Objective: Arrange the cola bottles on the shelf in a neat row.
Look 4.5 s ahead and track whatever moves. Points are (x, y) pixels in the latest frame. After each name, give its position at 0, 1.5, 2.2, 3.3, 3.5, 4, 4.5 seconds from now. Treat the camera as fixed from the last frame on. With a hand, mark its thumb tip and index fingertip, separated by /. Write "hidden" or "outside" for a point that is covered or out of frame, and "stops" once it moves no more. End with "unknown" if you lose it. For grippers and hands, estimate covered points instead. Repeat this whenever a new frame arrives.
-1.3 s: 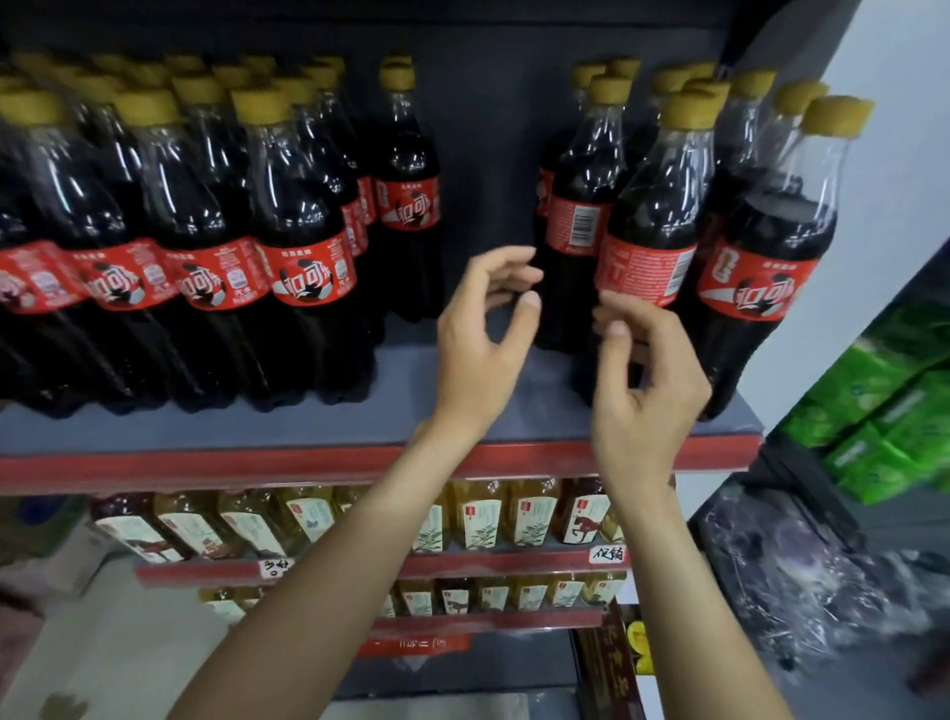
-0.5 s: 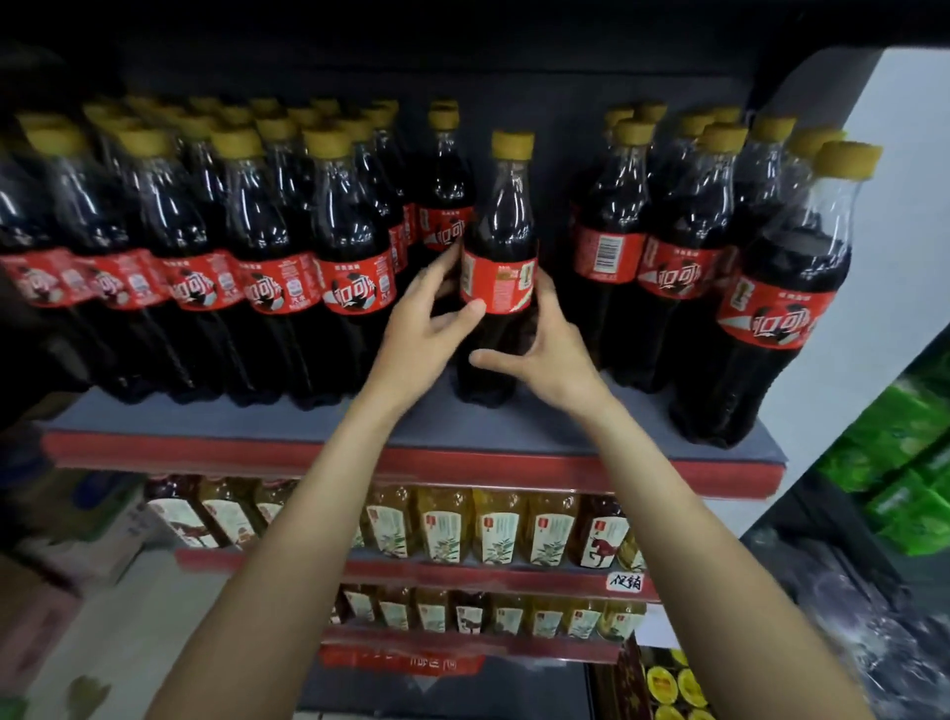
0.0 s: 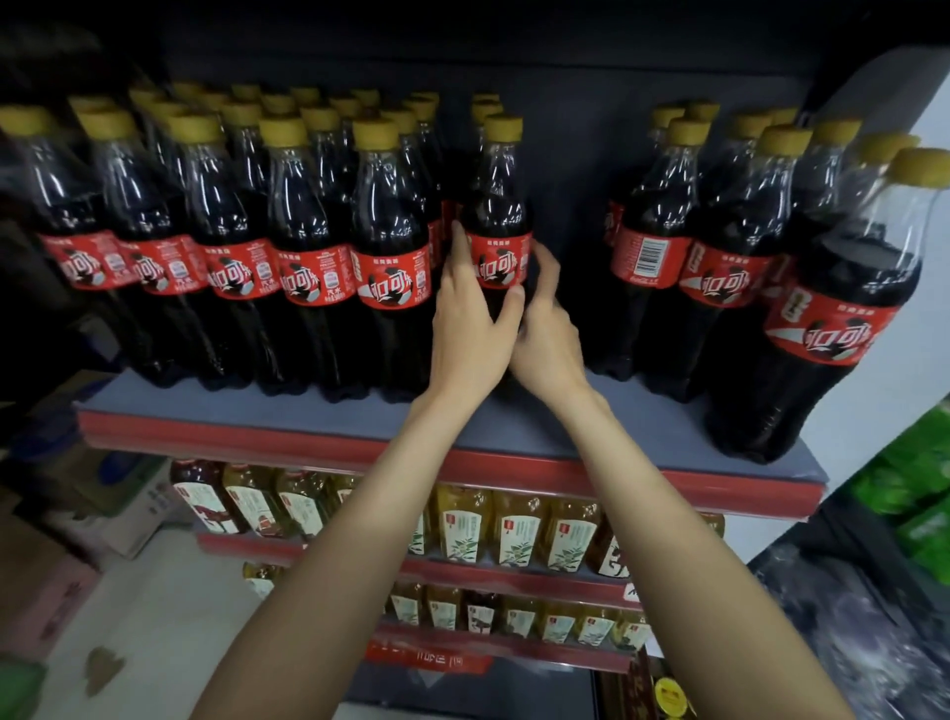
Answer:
cola bottle with yellow cap: (497, 258) (480, 239) (480, 239) hidden hidden hidden hidden
cola bottle with yellow cap: (649, 255) (595, 275) (542, 286) (472, 277) stops
cola bottle with yellow cap: (824, 319) (824, 319) (824, 319) (824, 319) (824, 319) (823, 323) (583, 266)
left hand: (513, 283)/(451, 219) (624, 307)/(551, 235) (553, 294)/(507, 225) (473, 300)/(450, 238) (558, 327)/(560, 292) (777, 368)/(768, 291) (531, 318)/(491, 262)
right hand: (498, 308)/(536, 235) (571, 356)/(633, 265) (510, 354)/(565, 263) (460, 335)/(507, 249) (588, 346)/(601, 304) (752, 387)/(909, 300) (551, 331)/(637, 224)

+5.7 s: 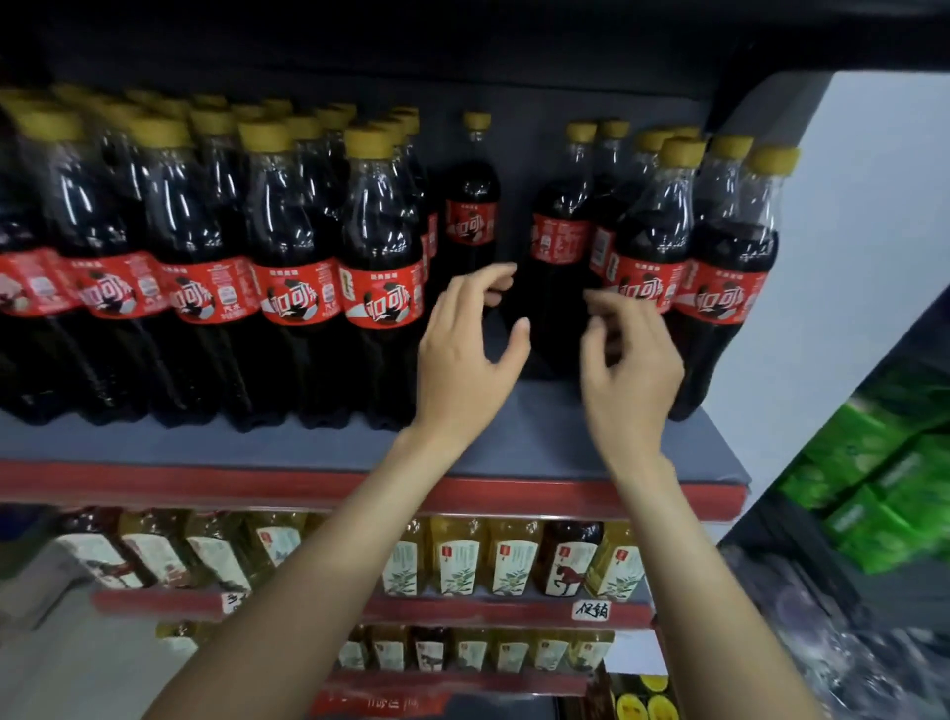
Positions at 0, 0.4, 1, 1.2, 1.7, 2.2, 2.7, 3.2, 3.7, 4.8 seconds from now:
cola bottle with yellow cap: (647, 278) (635, 279) (495, 253) (476, 241) (480, 231) (480, 231) (480, 231) (480, 231) (480, 231) hidden
cola bottle with yellow cap: (609, 246) (609, 246) (609, 246) (609, 246) (609, 246) (628, 251) (625, 263) (557, 284) (546, 286) (483, 261)
left hand: (516, 315)/(505, 266) (634, 316)/(594, 245) (465, 314)/(473, 276) (413, 310)/(401, 261) (433, 320)/(406, 260) (645, 268)/(593, 188) (640, 261)/(596, 177) (534, 227)/(527, 192) (541, 287)/(503, 232) (475, 367)/(439, 281)
right hand: (601, 320)/(590, 293) (625, 351)/(675, 295) (483, 323)/(520, 262) (467, 307)/(505, 251) (550, 285)/(569, 247) (700, 331)/(714, 293) (684, 328)/(693, 280) (513, 326)/(523, 268) (496, 350)/(550, 260) (445, 322)/(496, 251)

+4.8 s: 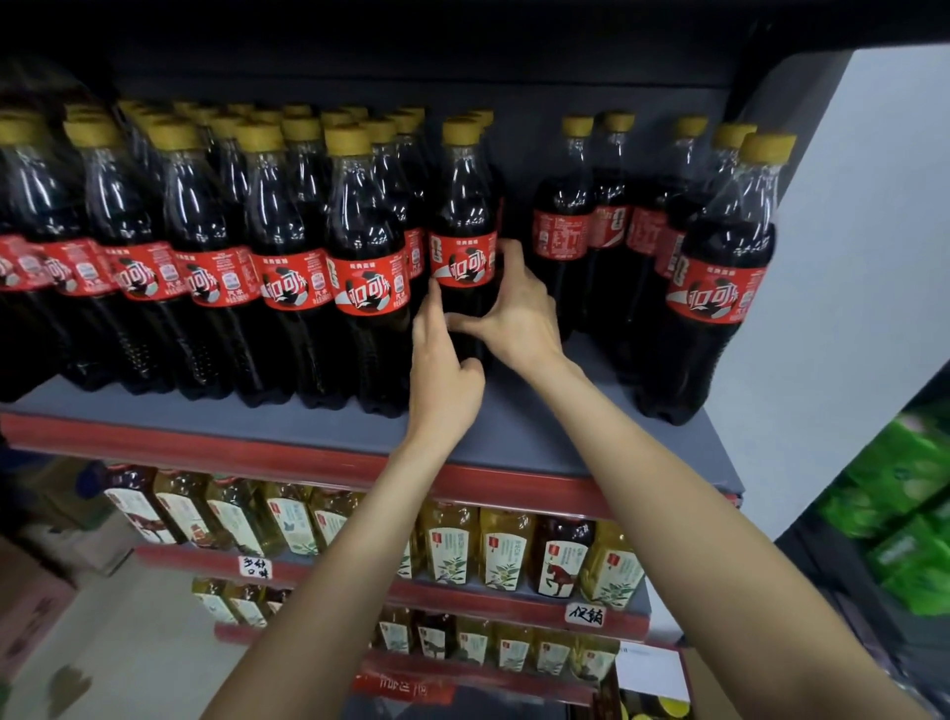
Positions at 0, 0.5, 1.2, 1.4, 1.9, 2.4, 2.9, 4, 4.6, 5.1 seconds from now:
cola bottle with yellow cap: (561, 233) (561, 233) (555, 287) (508, 295) (449, 285) stops
cola bottle with yellow cap: (714, 285) (714, 285) (714, 285) (714, 285) (714, 285) (714, 285) (586, 263) (538, 219) stops
cola bottle with yellow cap: (672, 252) (672, 252) (672, 252) (672, 252) (672, 252) (672, 252) (672, 252) (672, 252) (666, 259) (601, 253)
left hand: (463, 359)/(429, 275) (519, 359)/(509, 281) (550, 316)/(517, 228) (522, 324)/(467, 237) (445, 323)/(401, 242) (596, 354)/(592, 282) (534, 324)/(538, 262) (601, 310)/(592, 258) (705, 301)/(632, 234) (610, 306)/(599, 236)
right hand: (434, 315)/(489, 247) (548, 283)/(587, 237) (554, 361)/(592, 248) (484, 367)/(540, 240) (430, 346)/(486, 237) (689, 346)/(760, 294) (558, 322)/(616, 254) (684, 303)/(711, 264) (671, 334)/(695, 283) (585, 318)/(622, 231)

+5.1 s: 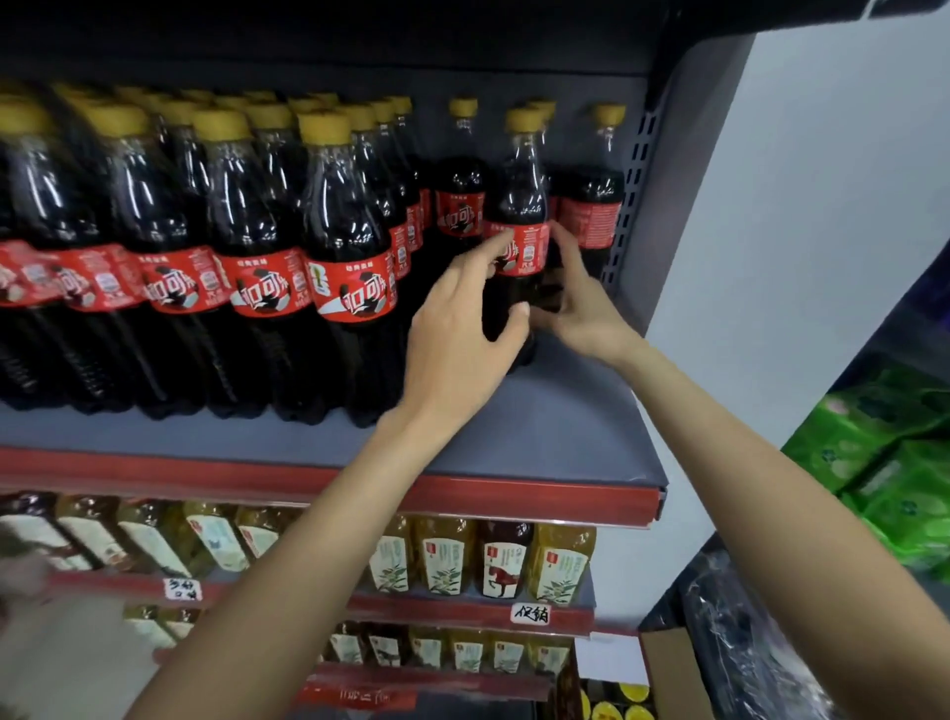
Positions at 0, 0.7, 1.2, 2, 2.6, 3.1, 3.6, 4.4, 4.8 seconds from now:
cola bottle with yellow cap: (518, 245) (447, 228) (447, 228) (447, 228) (447, 228) hidden hidden hidden hidden
cola bottle with yellow cap: (588, 221) (588, 221) (584, 224) (533, 273) (482, 267) (424, 256) stops
cola bottle with yellow cap: (525, 213) (525, 213) (525, 213) (525, 213) (525, 213) (525, 213) (525, 217) (519, 290) (478, 292)
left hand: (522, 300)/(507, 227) (385, 293)/(375, 244) (565, 272)/(541, 206) (516, 292)/(482, 224) (450, 328)/(444, 256) (379, 322)/(319, 236) (380, 326)/(322, 240) (564, 307)/(485, 228) (475, 332)/(428, 260)
right hand: (510, 312)/(544, 222) (506, 261)/(527, 224) (557, 295)/(594, 222) (505, 343)/(548, 238) (464, 333)/(524, 221) (417, 320)/(479, 205) (502, 263)/(557, 189) (521, 372)/(579, 273) (474, 382)/(520, 271)

